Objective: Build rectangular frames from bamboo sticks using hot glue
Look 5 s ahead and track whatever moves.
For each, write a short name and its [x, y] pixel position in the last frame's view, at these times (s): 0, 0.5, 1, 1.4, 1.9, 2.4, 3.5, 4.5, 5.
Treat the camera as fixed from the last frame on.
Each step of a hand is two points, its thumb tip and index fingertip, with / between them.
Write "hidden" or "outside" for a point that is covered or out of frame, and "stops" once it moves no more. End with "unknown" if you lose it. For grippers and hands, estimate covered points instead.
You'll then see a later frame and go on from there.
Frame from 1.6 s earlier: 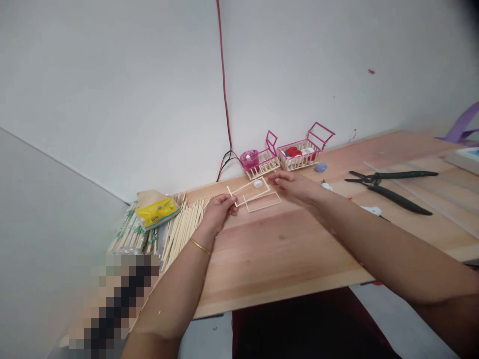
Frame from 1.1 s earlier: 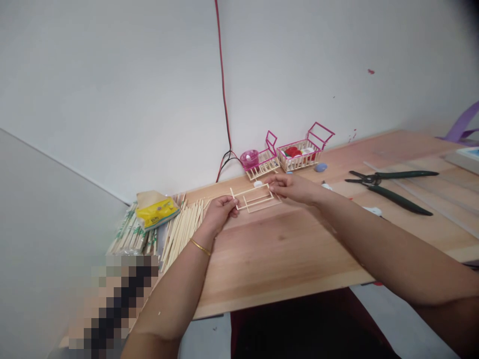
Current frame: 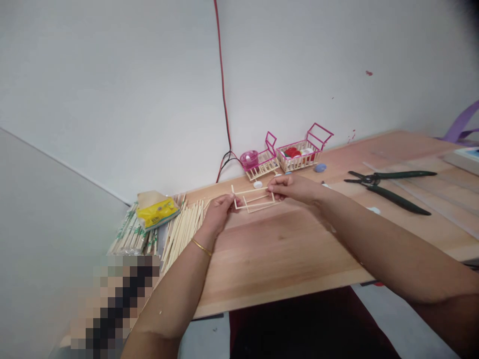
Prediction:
larger rectangular bamboo frame: [254, 198] [256, 189] [266, 213] [268, 213] [269, 215] [270, 216] [271, 221] stops
smaller rectangular bamboo frame: [262, 202] [258, 202] [249, 201] stops
short bamboo stick: hidden hidden hidden hidden hidden hidden [250, 212] [250, 219] [241, 220]
left hand: [234, 195]/[239, 201] [252, 214]/[253, 216] [215, 198]/[218, 198] [220, 216]/[217, 217] [210, 201]/[209, 206] [214, 214]/[212, 216] [257, 210]/[251, 214] [246, 228]/[247, 227] [237, 222]/[235, 226]
right hand: [269, 188]/[270, 194] [271, 181]/[271, 186] [272, 200]/[280, 206] [279, 205]/[287, 206] [281, 204]/[287, 207] [283, 208]/[292, 210] [254, 216]/[255, 207] [260, 216]/[254, 218] [255, 224]/[252, 226]

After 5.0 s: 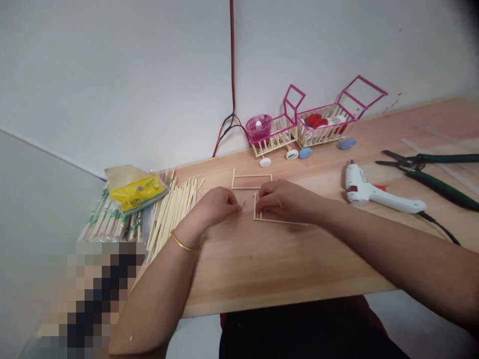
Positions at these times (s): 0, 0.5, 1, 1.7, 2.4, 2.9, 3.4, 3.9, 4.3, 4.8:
larger rectangular bamboo frame: [281, 213] [280, 216] [285, 219] [279, 223] stops
short bamboo stick: [242, 205] [244, 206] [255, 206] [260, 202] [262, 202] [263, 201] [263, 201] [262, 202] [263, 201] [262, 196]
left hand: [237, 208]/[235, 212] [243, 215]/[241, 215] [254, 214]/[258, 216] [251, 202]/[255, 204] [255, 206]/[256, 209] [255, 205]/[256, 209] [256, 206]/[255, 209] [255, 206]/[255, 209] [263, 204]/[262, 201] [264, 200]/[264, 203]
right hand: [260, 213]/[257, 214] [260, 213]/[257, 215] [264, 209]/[261, 211] [272, 198]/[268, 202] [270, 200]/[269, 203] [272, 198]/[268, 200] [277, 199]/[272, 201] [276, 199]/[272, 201] [272, 202]/[272, 203] [271, 199]/[269, 200]

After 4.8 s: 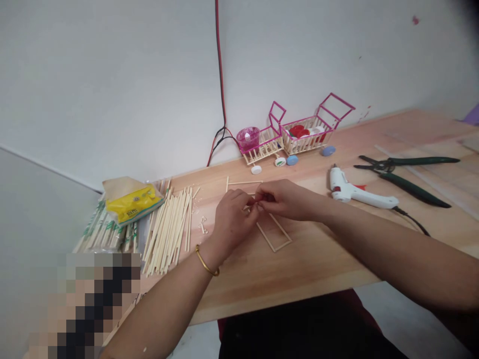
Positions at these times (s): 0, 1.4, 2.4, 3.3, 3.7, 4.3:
dark green-handled cutters: [400, 173] [428, 142] [271, 193] [267, 202] [283, 177] [280, 179]
short bamboo stick: [254, 201] [255, 197] [243, 193] [238, 207] [236, 212] [239, 201]
left hand: [256, 205]/[255, 207] [255, 196]/[254, 198] [251, 193]/[248, 194] [251, 194]/[248, 195] [229, 190]/[228, 194] [244, 194]/[241, 202]
right hand: [262, 204]/[260, 205] [407, 161]/[401, 131] [268, 206]/[259, 175] [270, 210]/[255, 189] [280, 187]/[268, 170] [275, 194]/[265, 179]

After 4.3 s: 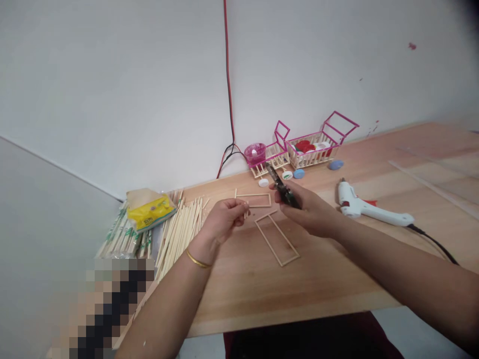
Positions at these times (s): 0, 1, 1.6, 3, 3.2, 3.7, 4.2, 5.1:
dark green-handled cutters: [286, 193] [279, 209] [279, 209] [279, 207] [279, 206] [285, 208] [284, 210] [280, 211]
short bamboo stick: [247, 212] [262, 211] [264, 212] [264, 212] [264, 212] hidden hidden hidden
left hand: [252, 206]/[248, 214] [268, 212]/[264, 212] [271, 213]/[269, 217] [271, 211]/[268, 216] [271, 211]/[268, 217] [262, 214]/[267, 211] [260, 216]/[267, 212] [264, 211]/[267, 208]
right hand: [281, 208]/[271, 193] [267, 224]/[260, 200] [267, 224]/[261, 202] [267, 222]/[262, 200] [268, 223]/[260, 197] [287, 220]/[270, 197] [285, 221]/[268, 197] [282, 221]/[272, 204]

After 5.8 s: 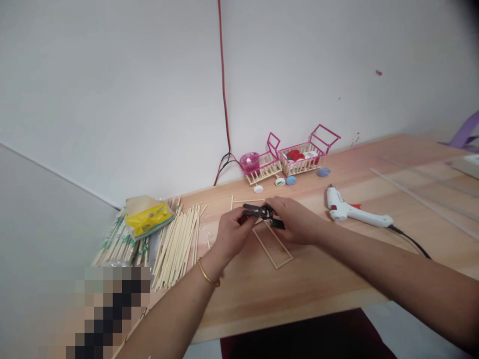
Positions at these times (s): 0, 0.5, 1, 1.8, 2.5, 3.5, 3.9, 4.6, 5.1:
dark green-handled cutters: [272, 215] [286, 192] [300, 206] [305, 207] [310, 203] stops
short bamboo stick: hidden [251, 212] [246, 211] [244, 223] hidden hidden hidden hidden [245, 223]
short bamboo stick: hidden [250, 209] [247, 208] [238, 212] [255, 212] [259, 224] stops
left hand: [257, 217]/[260, 214] [258, 214]/[257, 217] [250, 213]/[249, 208] [235, 215]/[241, 212] [253, 218]/[252, 217] [252, 226]/[255, 230] [247, 223]/[251, 224] [253, 227]/[257, 232] [238, 227]/[239, 232]
right hand: [275, 225]/[264, 211] [279, 201]/[279, 191] [287, 209]/[292, 198] [285, 206]/[296, 192] [262, 221]/[260, 224] [270, 218]/[266, 219] [266, 222]/[263, 224] [262, 223]/[259, 226] [265, 215]/[264, 216]

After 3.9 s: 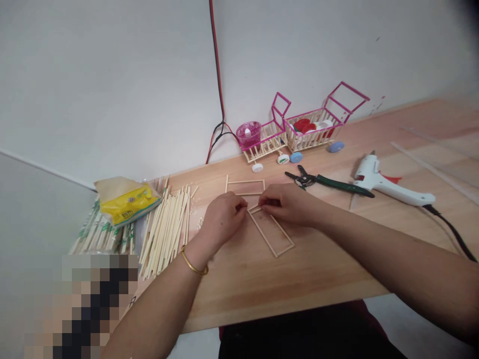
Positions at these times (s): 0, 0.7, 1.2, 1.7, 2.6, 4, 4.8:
short bamboo stick: hidden hidden [241, 207] [260, 209] [259, 216] stops
left hand: [243, 208]/[247, 208] [250, 213]/[254, 217] [233, 213]/[234, 217] [253, 215]/[255, 217] [251, 216]/[255, 219] [245, 211]/[246, 214] [191, 194]/[193, 197]
right hand: [266, 207]/[261, 209] [260, 208]/[257, 211] [265, 199]/[263, 200] [265, 207]/[260, 209] [265, 213]/[261, 214] [271, 204]/[269, 206] [271, 193]/[269, 195]

